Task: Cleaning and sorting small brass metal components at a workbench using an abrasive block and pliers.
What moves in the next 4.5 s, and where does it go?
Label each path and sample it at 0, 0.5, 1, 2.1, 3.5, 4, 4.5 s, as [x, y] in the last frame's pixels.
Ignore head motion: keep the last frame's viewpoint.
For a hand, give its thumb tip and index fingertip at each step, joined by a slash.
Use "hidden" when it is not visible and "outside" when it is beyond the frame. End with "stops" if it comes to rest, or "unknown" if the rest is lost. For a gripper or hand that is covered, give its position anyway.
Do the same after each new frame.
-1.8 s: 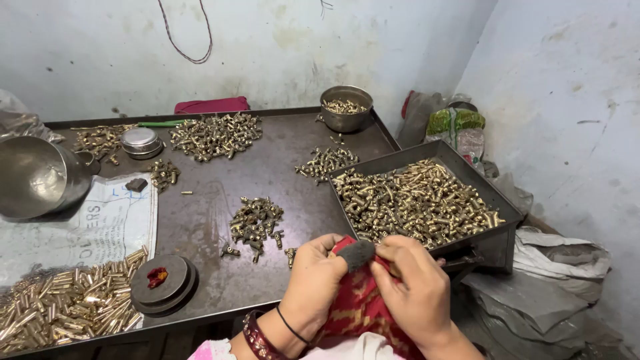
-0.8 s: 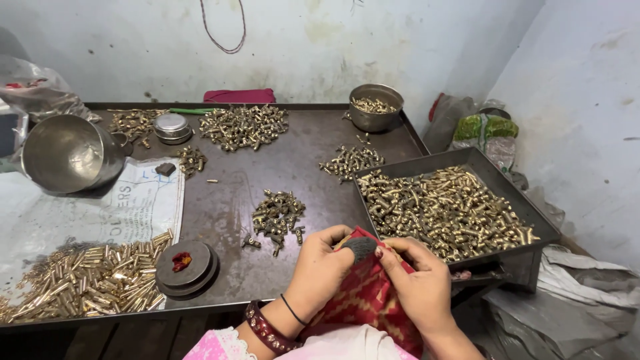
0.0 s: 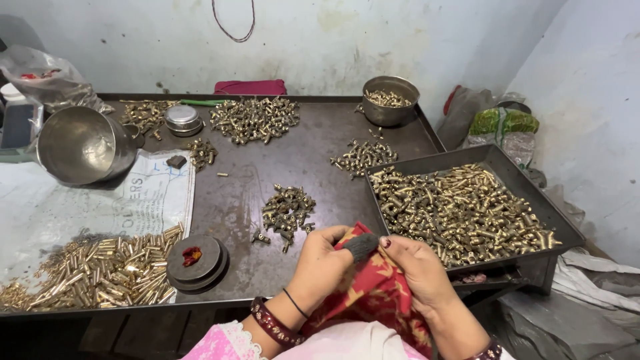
red patterned cloth: [370, 290] [362, 286] [349, 278] [350, 271] [347, 270] [300, 241] [287, 239]
left hand: [359, 249]/[365, 248] [345, 236]/[353, 233] [343, 218]/[350, 220] [329, 208]/[341, 210] [337, 210]/[355, 207] [303, 179]/[309, 174] [298, 179]/[307, 179]
right hand: [387, 243]/[371, 250] [368, 235]/[367, 233] [370, 223]/[350, 224] [360, 231]/[360, 223] [359, 216]/[347, 216] [320, 191]/[327, 181] [317, 200]/[315, 193]

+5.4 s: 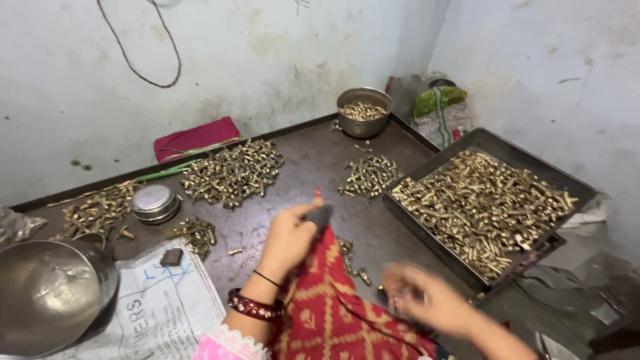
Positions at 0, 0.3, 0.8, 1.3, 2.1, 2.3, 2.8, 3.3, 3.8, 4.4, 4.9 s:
red patterned cloth: [330, 310] [339, 320] [360, 329] [347, 338] [356, 352] [353, 356] outside [393, 355] [451, 324] [474, 331] [466, 308]
left hand: [313, 220]/[320, 209] [341, 238]/[348, 226] [346, 253]/[334, 254] [344, 269]/[338, 260] [363, 299]/[356, 296] [360, 299]/[359, 291] [378, 311]/[381, 305] [393, 316]/[390, 308] [462, 256]/[430, 223] [573, 237]/[546, 191] [477, 195]/[478, 188]
right hand: [393, 303]/[383, 275] [354, 267]/[345, 277] [352, 264]/[360, 250] [351, 281]/[353, 270] [350, 263]/[352, 262] [359, 257]/[350, 256] [365, 265]/[364, 259] [385, 270]/[386, 267] [420, 242]/[409, 238] [440, 294]/[432, 259] [416, 268]/[408, 257]

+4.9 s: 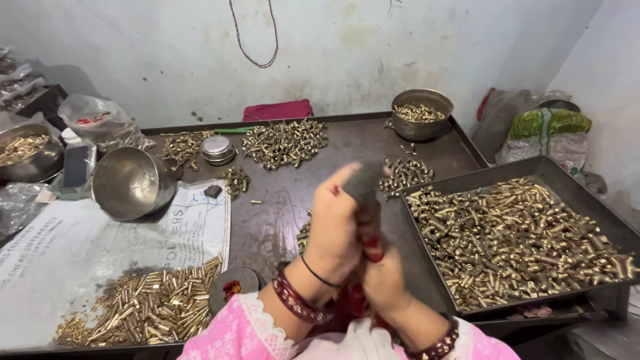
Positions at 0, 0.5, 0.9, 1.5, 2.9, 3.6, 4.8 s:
red patterned cloth: [355, 285] [377, 232] [336, 299] [387, 273] [363, 328] [279, 275] [259, 273]
brass T-shaped fitting: hidden hidden hidden hidden [244, 281] [235, 253] [242, 239]
left hand: [372, 181]/[380, 178] [300, 157]/[343, 169] [302, 196]/[334, 192] [276, 173]/[334, 182] [237, 290]/[246, 273] [224, 259]/[232, 245] [224, 203]/[239, 194]
right hand: [349, 249]/[347, 238] [373, 209]/[369, 204] [338, 265]/[329, 261] [381, 283]/[390, 238] [357, 301]/[353, 299] [265, 286]/[263, 261] [261, 262]/[267, 254]

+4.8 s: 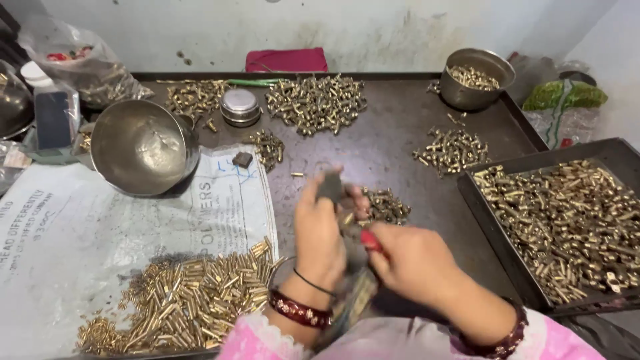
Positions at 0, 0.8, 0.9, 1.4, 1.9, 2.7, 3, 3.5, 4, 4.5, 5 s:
red patterned cloth: [365, 262] [376, 294] [370, 262] [384, 281] [416, 298] [468, 319] [517, 286] [407, 290] [405, 283] [411, 287] [399, 276]
brass T-shaped fitting: [349, 224] [363, 240] [357, 223] hidden hidden hidden hidden hidden [384, 262] [373, 246] [368, 252]
left hand: [329, 181]/[341, 167] [368, 189]/[392, 181] [345, 187]/[356, 173] [363, 218]/[380, 210] [297, 264]/[298, 245] [358, 246]/[355, 234] [355, 245]/[355, 237] [381, 284]/[394, 271] [369, 282]/[373, 266] [356, 251]/[361, 247] [350, 256]/[359, 237]
right hand: [368, 249]/[370, 239] [369, 288]/[357, 290] [374, 246]/[380, 242] [377, 276]/[366, 271] [426, 271]/[409, 269] [477, 324]/[468, 304] [533, 272]/[517, 258] [394, 280]/[394, 264] [394, 290]/[399, 265] [414, 271]/[403, 259] [382, 253]/[372, 233]

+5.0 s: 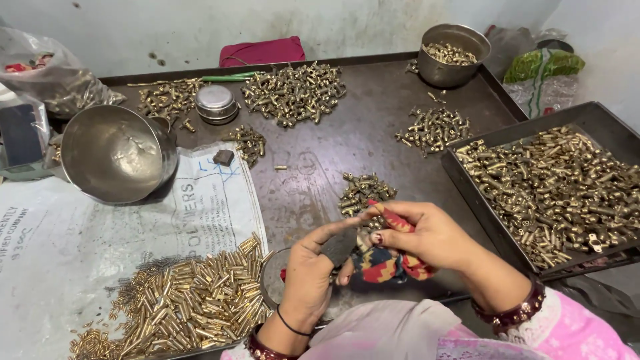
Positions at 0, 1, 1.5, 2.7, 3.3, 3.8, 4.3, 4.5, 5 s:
red patterned cloth: [398, 258] [386, 228] [419, 227] [488, 282] [415, 259] [392, 270] [368, 295] [369, 279] [366, 259]
brass T-shaped fitting: [364, 238] [357, 218] [303, 201] [295, 198] stops
brass T-shaped fitting: hidden hidden hidden [364, 222] [326, 250] [338, 262] [336, 233] [337, 231] [353, 233]
left hand: [347, 244]/[355, 224] [335, 202]/[348, 191] [318, 199]/[318, 188] [356, 241]/[356, 203] [315, 271]/[319, 250] [334, 273]/[340, 255] [325, 193]/[348, 185] [334, 186]/[356, 155] [337, 208]/[339, 179]
right hand: [379, 238]/[367, 218] [376, 229]/[374, 221] [421, 213]/[431, 215] [492, 275]/[473, 253] [394, 258]/[387, 241] [380, 280]/[370, 267] [352, 283]/[357, 282] [346, 272]/[351, 272] [361, 261]/[370, 257]

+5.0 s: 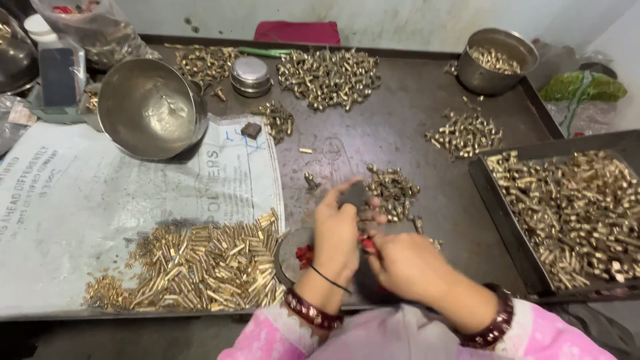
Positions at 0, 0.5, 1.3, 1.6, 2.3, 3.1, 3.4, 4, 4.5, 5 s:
red patterned cloth: [370, 255] [370, 293] [426, 287] [477, 283] [465, 238] [444, 251] [418, 258] [390, 247] [425, 229] [446, 254]
brass T-shaped fitting: [364, 226] [360, 242] hidden hidden [413, 230] [389, 224] [392, 226] [362, 233] [330, 198] [309, 175]
left hand: [352, 199]/[359, 170] [363, 201]/[374, 177] [293, 257]/[310, 235] [358, 256]/[365, 241] [398, 233]/[408, 226] [371, 225]/[376, 229] [385, 232]/[398, 210] [345, 217]/[356, 208] [319, 184]/[328, 173] [348, 193]/[353, 188]
right hand: [365, 256]/[374, 254] [358, 277]/[359, 268] [403, 272]/[392, 273] [463, 257]/[450, 257] [465, 242]/[461, 219] [446, 231]/[439, 223] [401, 246]/[387, 230] [373, 245]/[377, 232] [409, 228]/[419, 221] [434, 240]/[429, 245]

